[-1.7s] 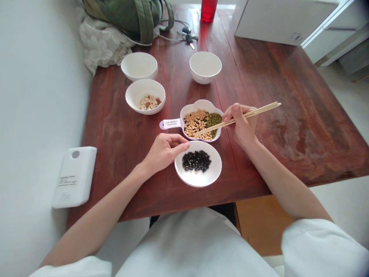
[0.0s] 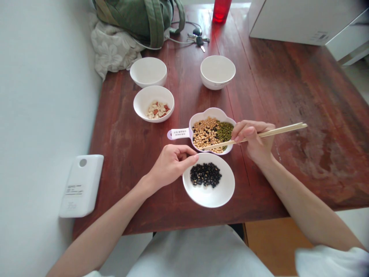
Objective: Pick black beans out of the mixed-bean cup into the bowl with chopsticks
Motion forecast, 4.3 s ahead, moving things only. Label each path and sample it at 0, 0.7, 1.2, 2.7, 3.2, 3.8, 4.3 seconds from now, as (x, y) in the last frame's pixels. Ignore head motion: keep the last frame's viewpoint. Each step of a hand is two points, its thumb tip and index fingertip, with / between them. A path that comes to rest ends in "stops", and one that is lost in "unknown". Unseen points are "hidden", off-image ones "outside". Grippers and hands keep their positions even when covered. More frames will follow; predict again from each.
pair of wooden chopsticks: (253, 137) (266, 128) (259, 132) stops
right hand: (247, 128)/(236, 144) (263, 112)/(247, 131) (259, 115)/(242, 133) (251, 120)/(237, 135) stops

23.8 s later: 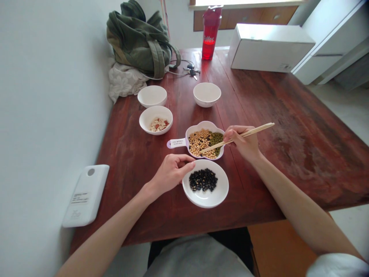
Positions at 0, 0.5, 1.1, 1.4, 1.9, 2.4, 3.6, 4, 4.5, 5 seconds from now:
right hand: (226, 131)/(225, 142) (227, 132)/(226, 144) (224, 134)/(224, 145) (223, 136)/(223, 146) (223, 137)/(223, 146) (223, 136)/(222, 145) (226, 134)/(222, 146) (226, 133)/(222, 145) (234, 131)/(227, 144) (233, 131)/(228, 145)

